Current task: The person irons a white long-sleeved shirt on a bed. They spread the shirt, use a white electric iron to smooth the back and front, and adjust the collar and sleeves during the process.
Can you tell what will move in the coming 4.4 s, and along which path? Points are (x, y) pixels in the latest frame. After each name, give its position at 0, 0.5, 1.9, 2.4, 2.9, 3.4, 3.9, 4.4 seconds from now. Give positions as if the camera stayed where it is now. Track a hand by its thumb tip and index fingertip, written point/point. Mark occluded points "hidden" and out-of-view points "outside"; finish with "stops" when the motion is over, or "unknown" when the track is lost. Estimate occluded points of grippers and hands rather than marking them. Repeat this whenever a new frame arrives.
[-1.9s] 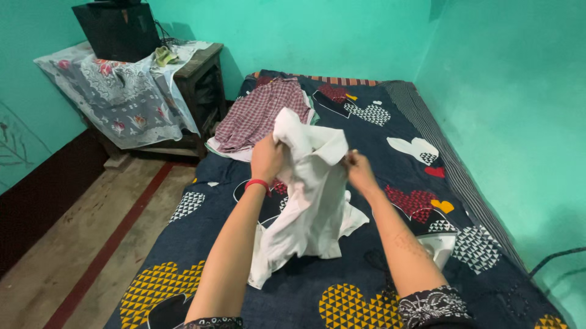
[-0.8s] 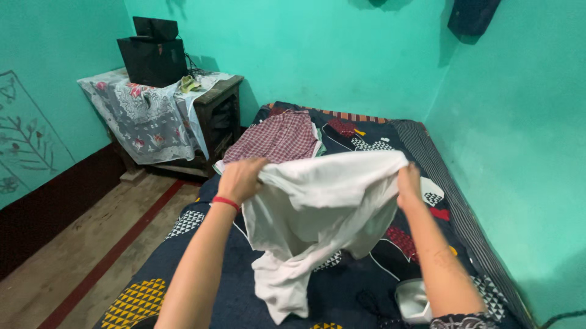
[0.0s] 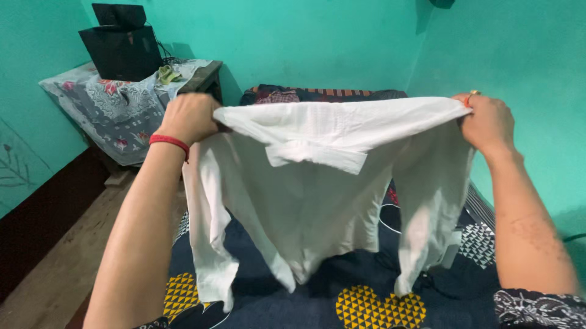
white long-sleeved shirt: (330, 183) (316, 178) (327, 267) (324, 284) (317, 274) (328, 261) (328, 265) (319, 258)
left hand: (223, 122)/(218, 114) (234, 113)/(237, 86) outside/(274, 327) (283, 288)/(276, 272) (293, 254)/(284, 242) (302, 234)/(302, 225) (298, 235)/(293, 226) (275, 216)/(271, 211)
right hand: (467, 109)/(456, 101) (425, 119)/(419, 110) outside (359, 297)/(358, 282) (346, 264)/(351, 251) (322, 223)/(335, 222) (341, 225)/(340, 226) (323, 214)/(321, 214)

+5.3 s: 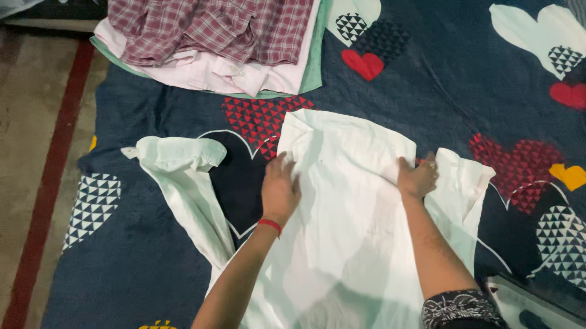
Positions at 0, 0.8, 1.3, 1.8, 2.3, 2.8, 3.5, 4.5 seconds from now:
white long-sleeved shirt: (339, 233) (327, 219) (322, 220) (324, 245) (323, 286) (335, 315) (348, 323) outside
left hand: (298, 176)/(292, 161) (237, 130)/(225, 120) (282, 155)/(270, 130) (260, 232)/(247, 207) (237, 306)/(204, 280) outside outside outside
right hand: (401, 161)/(426, 154) (415, 138)/(420, 135) (372, 154)/(379, 134) (376, 212)/(382, 190) (383, 300)/(389, 272) outside outside outside

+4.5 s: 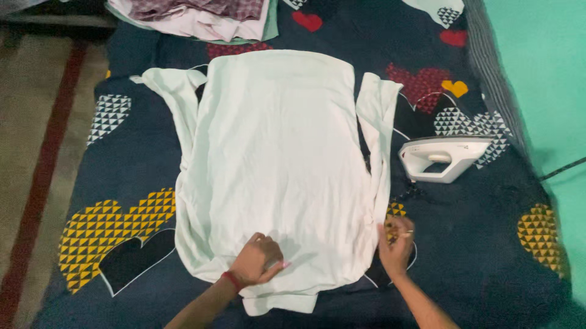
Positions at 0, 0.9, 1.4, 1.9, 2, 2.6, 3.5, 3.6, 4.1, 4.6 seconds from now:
white long-sleeved shirt: (277, 178) (271, 163) stops
white electric iron: (443, 158) (451, 96) (334, 120) (324, 93) (323, 93) (318, 82) (289, 79) (286, 79) (251, 77) (231, 83)
left hand: (286, 266)/(280, 258) (362, 228)/(361, 217) (302, 148)/(301, 137) (302, 88)/(295, 74) (302, 83)/(295, 66) (287, 74)/(287, 59) (241, 71)/(236, 58) (230, 67)/(223, 53) (210, 68)/(207, 55) (199, 77)/(191, 74)
right hand: (380, 228)/(391, 221) (454, 86)/(460, 97) (325, 109)/(339, 117) (322, 83)/(335, 89) (322, 84)/(335, 90) (315, 75)/(330, 82) (282, 63)/(299, 66) (281, 68)/(298, 70) (246, 60)/(266, 60) (226, 75)/(245, 77)

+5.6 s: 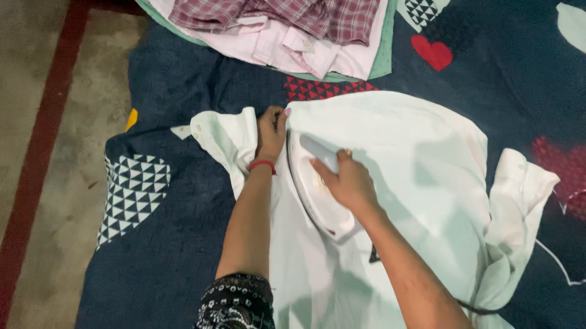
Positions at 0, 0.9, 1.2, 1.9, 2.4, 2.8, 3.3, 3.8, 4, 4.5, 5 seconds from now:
white electric iron: (322, 185) (321, 242) (349, 273) (412, 273) (447, 275) (462, 279) (475, 301) (471, 327) outside outside outside
left hand: (287, 112)/(284, 115) (269, 181)/(267, 176) (267, 184)/(264, 177) (367, 229)/(359, 201) (370, 228)/(363, 200) (372, 229)/(365, 201) (371, 232)/(364, 205) (405, 310)/(399, 275) (409, 316)/(398, 281) outside/(366, 300) (304, 310)/(290, 288)
right hand: (313, 163)/(337, 164) (314, 219)/(340, 218) (349, 255)/(378, 261) (421, 250)/(436, 267) (460, 256)/(477, 275) (479, 259)/(493, 280) (496, 279)/(521, 302) (480, 306)/(498, 317) outside outside outside

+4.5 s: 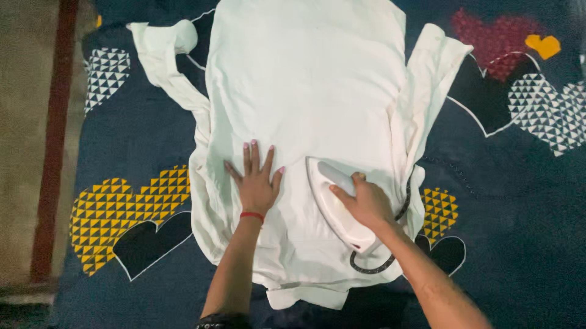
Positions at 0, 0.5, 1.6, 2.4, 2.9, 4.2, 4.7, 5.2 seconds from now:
white electric iron: (343, 204) (292, 189) (217, 184) (212, 200) (308, 229) (279, 264) (264, 258) (263, 259)
left hand: (281, 170)/(271, 148) (218, 154)/(201, 136) (176, 143)/(173, 133) (178, 141)/(175, 134) (255, 233)/(249, 207) (285, 328)/(292, 305) (202, 231)/(192, 214) (203, 225)/(197, 203)
right hand: (332, 187)/(353, 181) (278, 178)/(302, 168) (205, 180)/(232, 165) (202, 198)/(228, 185) (298, 231)/(314, 212) (270, 276)/(283, 251) (247, 267)/(264, 240) (249, 267)/(264, 241)

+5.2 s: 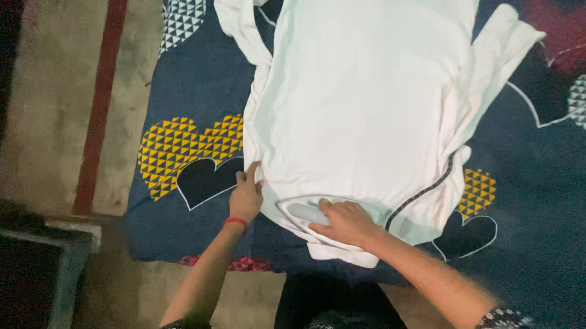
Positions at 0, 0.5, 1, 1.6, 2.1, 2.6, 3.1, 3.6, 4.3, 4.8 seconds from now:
white long-sleeved shirt: (362, 114) (362, 114) (362, 114) (362, 114) (362, 114) (362, 114) (362, 114) (361, 131) (385, 75) (571, 104)
white electric iron: (322, 219) (497, 158) outside outside outside outside outside outside outside hidden
left hand: (260, 186)/(257, 165) (328, 139)/(317, 129) (411, 151)/(406, 133) (440, 152)/(438, 127) (450, 161)/(449, 133) (448, 159)/(453, 126) (346, 171)/(345, 142) (271, 226)/(297, 203) (280, 146)/(292, 127) unknown
right hand: (310, 224)/(322, 205) (496, 173)/(510, 153) (572, 151)/outside (550, 156)/(567, 156) outside (514, 169)/(542, 151) (400, 204)/(401, 180) (413, 270)/(392, 231) (510, 181)/(509, 162) outside

